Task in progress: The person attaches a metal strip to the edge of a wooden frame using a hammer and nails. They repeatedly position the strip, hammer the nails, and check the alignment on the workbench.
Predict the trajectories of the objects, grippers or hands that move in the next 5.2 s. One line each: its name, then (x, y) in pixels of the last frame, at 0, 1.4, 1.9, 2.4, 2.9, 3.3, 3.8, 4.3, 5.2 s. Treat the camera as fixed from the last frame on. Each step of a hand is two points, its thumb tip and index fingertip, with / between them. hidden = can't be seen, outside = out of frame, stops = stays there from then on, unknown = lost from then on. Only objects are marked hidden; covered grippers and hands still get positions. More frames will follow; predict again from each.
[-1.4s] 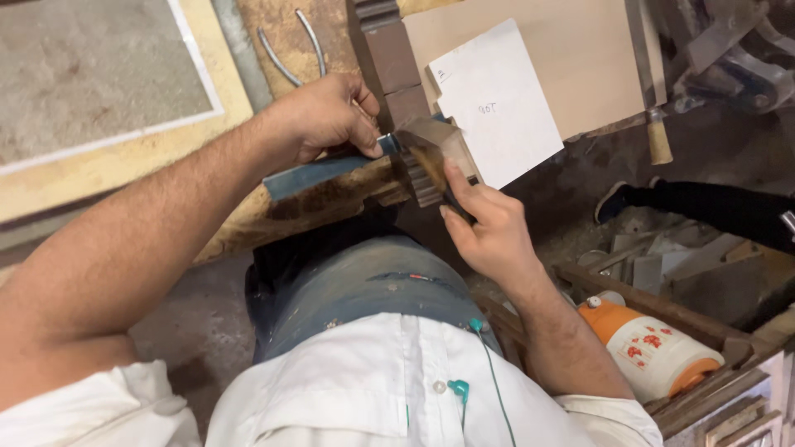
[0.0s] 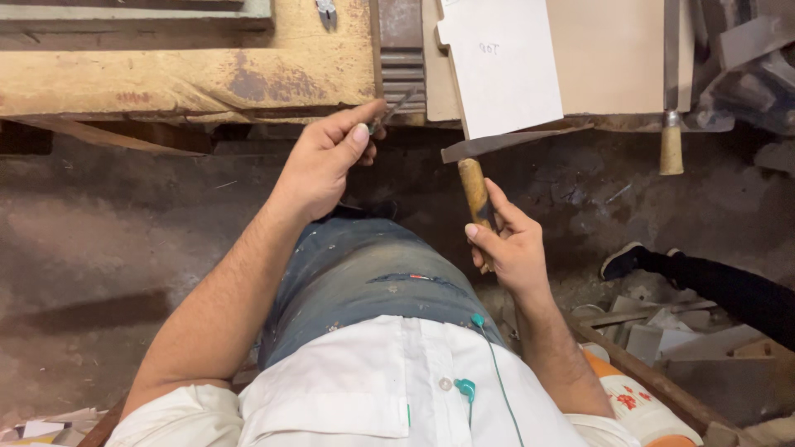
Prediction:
bent blue steel strip: (379, 120) (373, 137) (374, 134) (377, 130) (381, 134) (382, 135) (379, 142) (383, 138) (358, 112)
wooden-handled hammer: (475, 184) (425, 195) (419, 204) (413, 192) (416, 201) (416, 221) (415, 200) (409, 200) (562, 98)
left hand: (370, 132)/(383, 104) (379, 147)/(372, 124) (378, 149)/(371, 124) (378, 150)/(376, 123) (379, 153)/(376, 126) (378, 155)/(377, 128) (381, 158)/(377, 131) (380, 161)/(377, 136) (352, 110)/(358, 81)
right hand: (470, 231)/(482, 181) (414, 259)/(452, 214) (409, 263)/(444, 225) (410, 259)/(440, 219) (407, 268)/(438, 231) (402, 263)/(431, 226) (412, 269)/(444, 231) (409, 267)/(439, 229) (538, 149)/(568, 115)

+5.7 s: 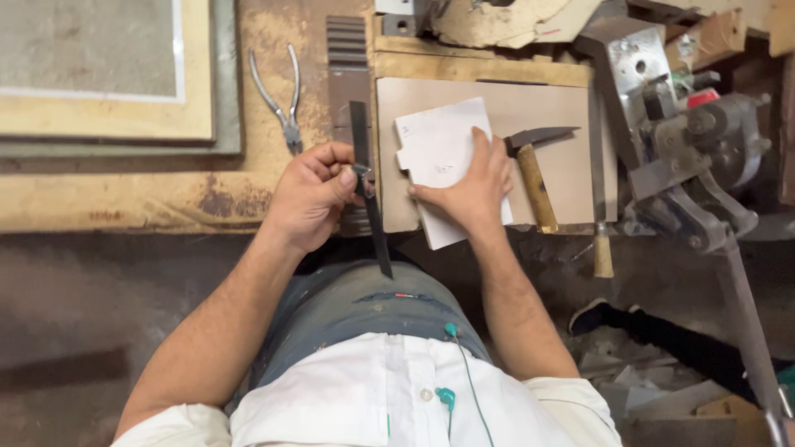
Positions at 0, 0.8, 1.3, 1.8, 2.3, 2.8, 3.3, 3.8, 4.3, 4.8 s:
bent blue steel strip: (369, 195) (386, 207) (384, 209) (381, 206) (357, 191) (366, 214) (370, 220) (370, 226) (369, 231) (368, 235)
wooden-handled hammer: (532, 174) (532, 174) (532, 174) (532, 174) (532, 174) (532, 174) (561, 144) (417, 268) (387, 268) (392, 271)
left hand: (353, 171)/(360, 159) (373, 195)/(372, 174) (373, 193)/(368, 176) (368, 197)/(367, 178) (358, 186)/(347, 167) (369, 220)/(355, 184) (374, 228)/(361, 175) (376, 225)/(361, 166) stops
right hand: (413, 190)/(478, 126) (406, 238)/(471, 130) (402, 241)/(463, 133) (402, 242)/(461, 135) (425, 210)/(479, 126) (522, 175)/(546, 154) (547, 170)/(553, 166) (406, 317)/(439, 274) (387, 314)/(407, 277) (388, 318)/(414, 279)

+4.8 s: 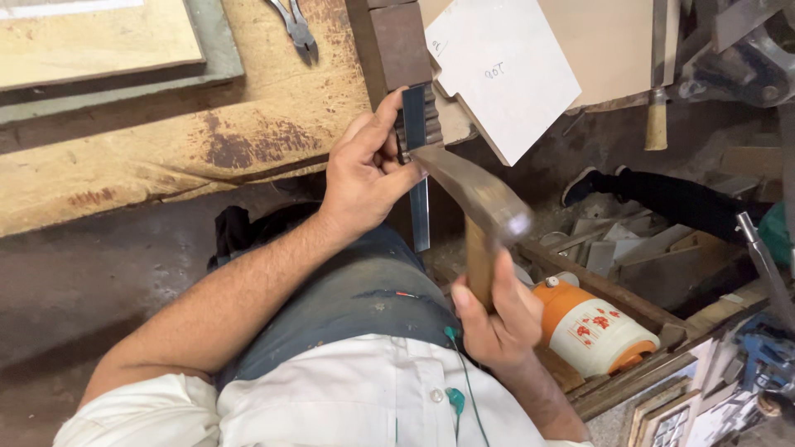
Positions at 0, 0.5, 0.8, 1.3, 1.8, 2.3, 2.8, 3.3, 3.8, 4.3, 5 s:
bent blue steel strip: (417, 184) (418, 180) (420, 183) (422, 171) (432, 152) (455, 155) (472, 152) (466, 135) (470, 148) (454, 131) outside
wooden-handled hammer: (482, 242) (482, 227) (478, 229) (622, 95) (635, 84) stops
white-faced plywood template with tab: (503, 68) (503, 68) (503, 68) (503, 68) (490, 85) (505, 81) (517, 77) (530, 93) (538, 94) (505, 92) (418, 80)
left hand: (422, 167)/(402, 87) (423, 168)/(402, 90) (424, 169)/(405, 91) (418, 158)/(398, 66) (419, 125)/(413, 90) (435, 133)/(430, 96) (458, 136)/(445, 94) (460, 132)/(439, 120) (459, 127)/(439, 118) (443, 94)/(421, 80) (423, 92)/outside
right hand: (465, 288)/(506, 246) (468, 277)/(503, 232) (463, 279)/(502, 234) (589, 137)/(642, 104) (472, 136)/(534, 33) (488, 160)/(585, 4) (475, 192)/(618, 11) (512, 143)/(652, 1) (509, 152)/(673, 7) (562, 93)/outside (484, 77)/(475, 28)

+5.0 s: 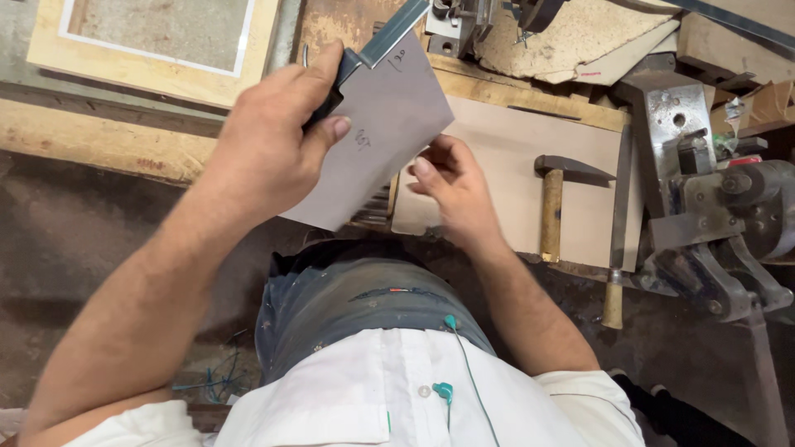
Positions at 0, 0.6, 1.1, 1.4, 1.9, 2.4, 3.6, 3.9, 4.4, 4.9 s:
bent blue steel strip: (345, 72) (367, 101) (386, 110) (393, 118) (393, 116) (394, 112) (378, 121) (375, 202) (388, 216) (393, 216)
wooden-handled hammer: (551, 202) (540, 199) (512, 152) (439, 116) (451, 99) (501, 152) (516, 251) stops
white-faced plywood template with tab: (366, 139) (366, 113) (393, 125) (391, 128) (389, 127) (394, 128) (425, 185) (443, 207) (451, 222) (459, 219)
left hand: (343, 123)/(338, 46) (333, 120)/(336, 111) (344, 136)/(368, 107) (355, 145)/(376, 118) (356, 145)/(375, 121) (360, 143)/(373, 116) (375, 156)/(368, 124) (367, 172)/(364, 161) (385, 186)/(381, 186) (390, 185)/(388, 178)
right hand: (426, 163)/(432, 140) (529, 214)/(542, 191) (508, 205)/(542, 134) (478, 186)/(473, 110) (491, 175)/(491, 107) (510, 208)/(539, 142) (449, 195)/(473, 157) (470, 218)/(492, 163) (478, 229)/(499, 173) (481, 229)/(508, 179)

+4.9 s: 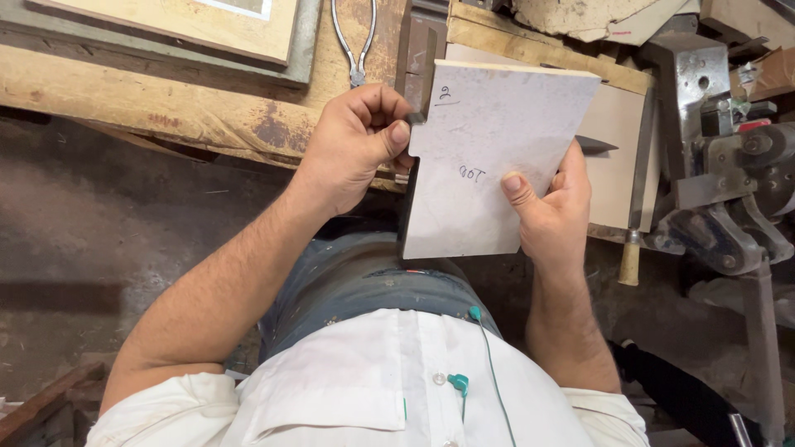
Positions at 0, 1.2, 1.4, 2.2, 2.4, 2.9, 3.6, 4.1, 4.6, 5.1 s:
bent blue steel strip: (414, 159) (365, 111) (372, 102) (395, 107) (393, 108) (391, 107) (398, 107) (398, 98) (394, 120) (421, 116)
wooden-handled hammer: (594, 145) (594, 145) (566, 118) outside outside outside (504, 12) (597, 118) (601, 112) (601, 112)
white-faced plywood template with tab: (489, 161) (493, 110) (493, 110) (493, 110) (493, 110) (493, 110) (493, 110) (493, 110) (502, 110) (529, 81)
left hand: (413, 125)/(410, 118) (374, 105)/(380, 99) (384, 98)/(382, 90) (420, 111)/(422, 98) (419, 110)/(421, 98) (419, 110)/(424, 96) (416, 105)/(419, 95) (412, 79)/(413, 75) (404, 98)/(402, 91) (412, 95)/(430, 80)
right hand: (508, 175)/(536, 124) (537, 152)/(558, 128) (548, 180)/(572, 165) (464, 168)/(483, 111) (458, 161)/(468, 102) (455, 172)/(464, 113) (491, 152)/(523, 101) (548, 165)/(579, 140) (517, 130)/(516, 125) (549, 136)/(576, 93)

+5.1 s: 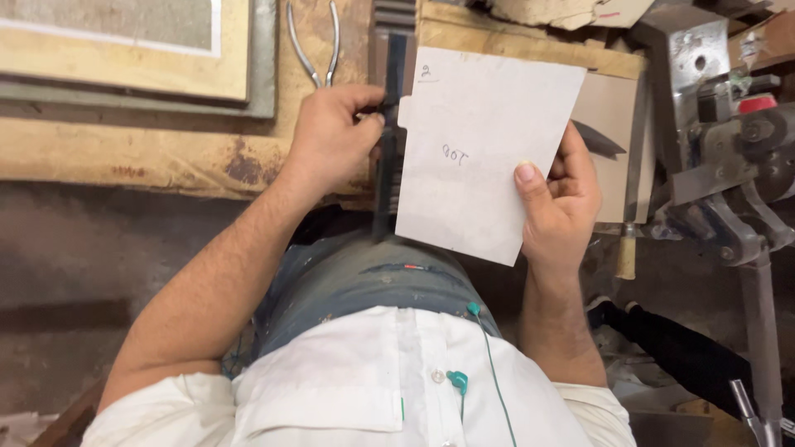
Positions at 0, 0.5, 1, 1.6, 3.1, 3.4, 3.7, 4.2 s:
bent blue steel strip: (389, 139) (396, 156) (401, 160) (406, 158) (347, 115) (380, 130) (389, 127) (389, 127)
wooden-handled hammer: (594, 139) (594, 139) (594, 139) (594, 139) (594, 139) (550, 158) (542, 154) (333, 140)
white-faced plywood template with tab: (481, 154) (471, 159) (472, 159) (476, 159) (479, 106) stops
left hand: (376, 119)/(394, 99) (396, 128)/(401, 101) (403, 138)/(407, 107) (395, 134)/(410, 110) (326, 101)/(322, 100) (360, 124)/(349, 127) (367, 124)/(359, 130) (368, 125)/(360, 132)
right hand: (521, 163)/(548, 111) (519, 168)/(531, 115) (522, 169)/(527, 116) (524, 172)/(526, 121) (529, 152)/(542, 131) (541, 182)/(562, 163) (550, 189)/(550, 156) (437, 179)/(437, 124)

